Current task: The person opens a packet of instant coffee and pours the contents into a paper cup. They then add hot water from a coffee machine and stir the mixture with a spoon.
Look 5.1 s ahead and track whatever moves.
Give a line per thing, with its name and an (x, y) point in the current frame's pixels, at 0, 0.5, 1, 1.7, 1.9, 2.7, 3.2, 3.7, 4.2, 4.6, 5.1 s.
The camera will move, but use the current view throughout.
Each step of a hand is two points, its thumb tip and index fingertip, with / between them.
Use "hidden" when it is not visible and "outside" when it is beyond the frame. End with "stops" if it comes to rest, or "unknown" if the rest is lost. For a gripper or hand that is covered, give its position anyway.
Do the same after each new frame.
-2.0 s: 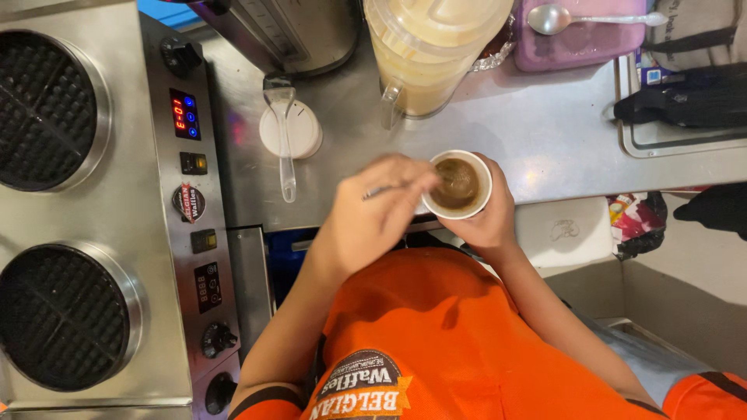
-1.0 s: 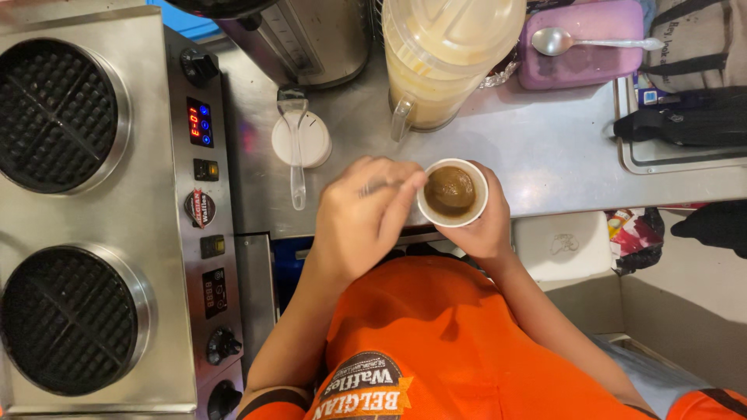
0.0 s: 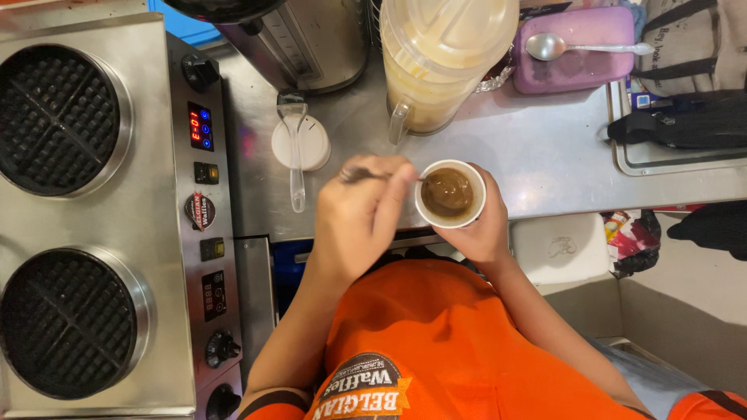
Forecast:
long metal stirring spoon: (389, 176) (412, 179) (422, 172) (421, 188) (426, 197) (422, 191) (418, 195) (403, 236) (395, 218) (383, 220) (380, 209)
left hand: (407, 181)/(407, 190) (436, 183)/(431, 187) (444, 182)/(439, 184) (438, 198)/(438, 193) (446, 202)/(439, 200) (438, 199)/(439, 191) (438, 202)/(433, 197) (425, 226)/(428, 215) (407, 212)/(410, 208) stops
right hand: (430, 213)/(457, 168) (429, 213)/(458, 167) (429, 216)/(455, 168) (427, 218)/(456, 169) (429, 216)/(464, 166) (427, 216)/(461, 166) (424, 217)/(461, 167) (428, 210)/(467, 163) stops

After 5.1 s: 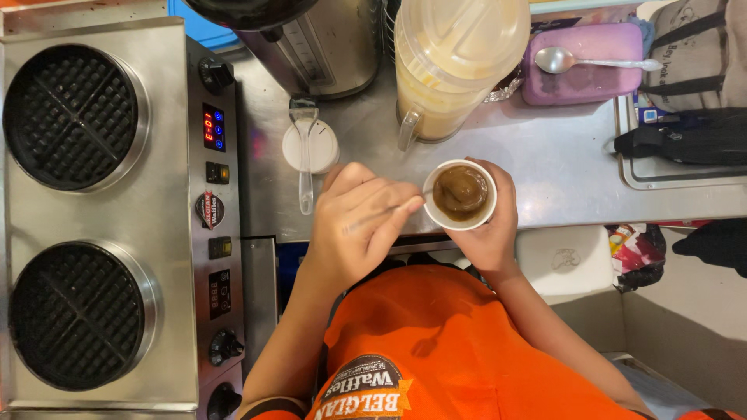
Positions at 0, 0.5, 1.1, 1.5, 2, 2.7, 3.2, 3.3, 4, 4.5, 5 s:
paper coffee cup: (460, 195) (463, 194) (453, 198) (452, 199) (438, 195) (293, 53) (298, 42) stops
long metal stirring spoon: (389, 211) (394, 221) (392, 238) (396, 237) (367, 211) outside outside outside outside outside outside
left hand: (417, 213)/(420, 208) (426, 220)/(427, 210) (422, 227)/(423, 218) (428, 228)/(426, 220) (394, 208)/(388, 214) outside outside outside outside outside outside
right hand: (434, 211)/(476, 164) (435, 211)/(479, 163) (426, 219)/(464, 171) (423, 220)/(463, 170) (409, 216)/(444, 166) (276, 107)/(290, 24) (272, 91)/(289, 6) (273, 89)/(290, 8) (275, 89)/(291, 6) (278, 90)/(294, 10) (278, 88)/(297, 12)

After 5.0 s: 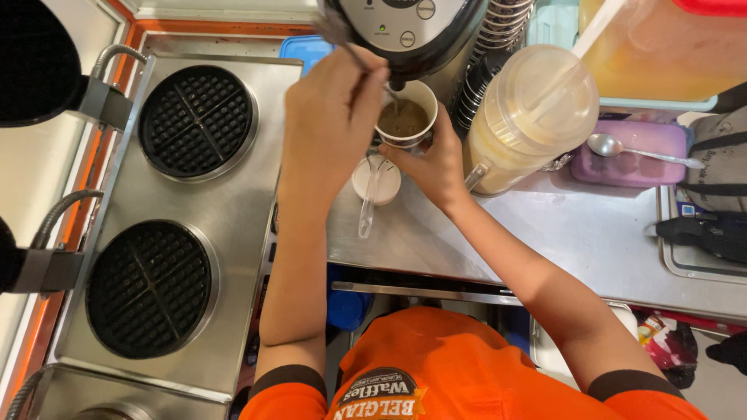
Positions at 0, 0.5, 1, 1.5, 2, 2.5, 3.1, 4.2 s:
paper coffee cup: (406, 117) (408, 115) (408, 113) (416, 135) (451, 231) (462, 253) (467, 255) (472, 257)
long metal stirring spoon: (363, 64) (378, 62) (379, 64) (385, 97) (443, 213) (449, 241) (454, 256) (462, 235)
left hand: (382, 71)/(378, 73) (398, 73)/(386, 89) (394, 63)/(385, 79) (406, 106)/(393, 113) (449, 223)/(431, 226) (457, 250)/(444, 250) (466, 260)/(460, 250) (475, 257)/(463, 253)
right hand: (382, 148)/(410, 98) (377, 147)/(412, 96) (378, 146)/(413, 96) (384, 172)/(417, 122) (427, 254)/(451, 207) (443, 276)/(463, 232) (445, 279)/(468, 234) (447, 280)/(474, 233)

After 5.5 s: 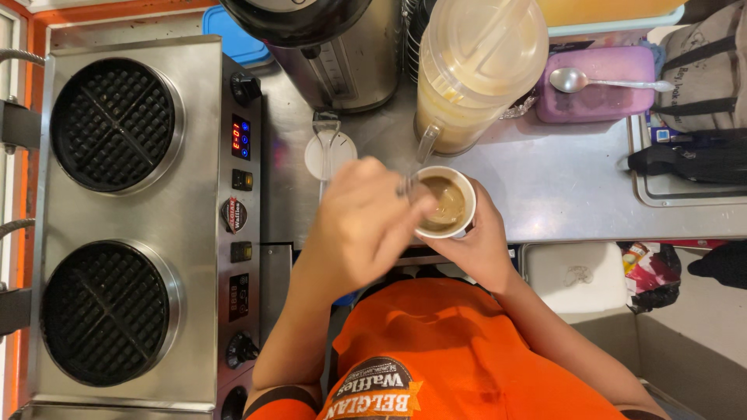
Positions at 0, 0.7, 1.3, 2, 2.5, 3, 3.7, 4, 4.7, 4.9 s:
paper coffee cup: (442, 203) (442, 202) (441, 201) (437, 199) (430, 201) (443, 198) (441, 200) (441, 200) (433, 200) (423, 189)
long metal stirring spoon: (411, 191) (410, 205) (412, 192) (420, 192) (409, 167) (420, 179) (422, 186) (432, 196) (402, 154) (383, 152)
left hand: (430, 212)/(415, 211) (426, 206)/(417, 199) (425, 207)/(409, 206) (431, 202)/(419, 196) (415, 169)/(398, 176) (435, 195)/(411, 203) (428, 206)/(414, 201) (432, 209)/(416, 201) (420, 181)/(392, 195) (404, 169)/(378, 184)
right hand: (419, 232)/(442, 176) (417, 231)/(439, 173) (416, 231)/(436, 174) (416, 230)/(435, 178) (418, 236)/(433, 178) (418, 231)/(438, 175) (415, 232)/(439, 173) (415, 233)/(436, 177) (410, 230)/(431, 170) (398, 220)/(417, 159)

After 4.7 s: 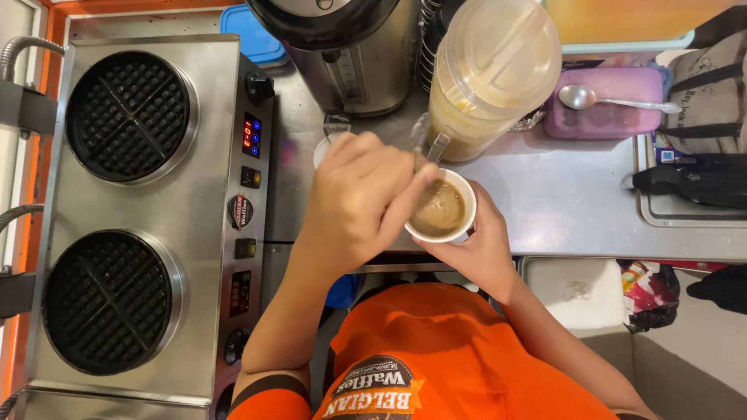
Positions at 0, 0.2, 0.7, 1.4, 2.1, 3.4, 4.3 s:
paper coffee cup: (441, 207) (432, 195) (389, 120) (352, 41) (351, 34) stops
long metal stirring spoon: (419, 157) (401, 155) (320, 65) outside outside outside outside
left hand: (436, 184)/(407, 197) (421, 172)/(394, 186) (346, 77)/(340, 88) outside outside outside outside
right hand: (417, 235)/(441, 178) (406, 225)/(428, 166) (363, 165)/(382, 96) (328, 91)/(345, 15) (326, 81)/(344, 8) stops

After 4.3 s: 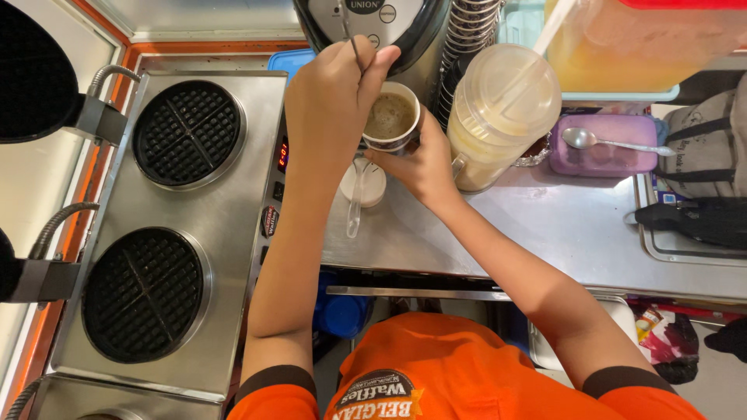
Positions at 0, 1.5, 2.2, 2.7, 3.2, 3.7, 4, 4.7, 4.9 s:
paper coffee cup: (392, 118) (459, 211) (534, 267) (537, 261) (534, 261) (528, 260) (525, 260) (504, 256) (475, 245)
long metal stirring spoon: (355, 52) (460, 165) (549, 236) (562, 229) (561, 226) (545, 235) (534, 231) (494, 230) (453, 202)
left hand: (398, 51)/(361, 78) (492, 182)/(467, 175) (580, 257)/(563, 244) (564, 247)/(561, 239) (565, 250)/(555, 244) (553, 254)/(549, 248) (547, 249)/(537, 247) (516, 243)/(512, 243) (477, 223)/(471, 224)
right hand: (367, 155)/(389, 100) (426, 232)/(451, 185) (496, 271)/(532, 246) (505, 269)/(540, 244) (503, 270)/(537, 242) (500, 267)/(534, 240) (498, 267)/(533, 242) (480, 269)/(513, 234) (455, 265)/(483, 223)

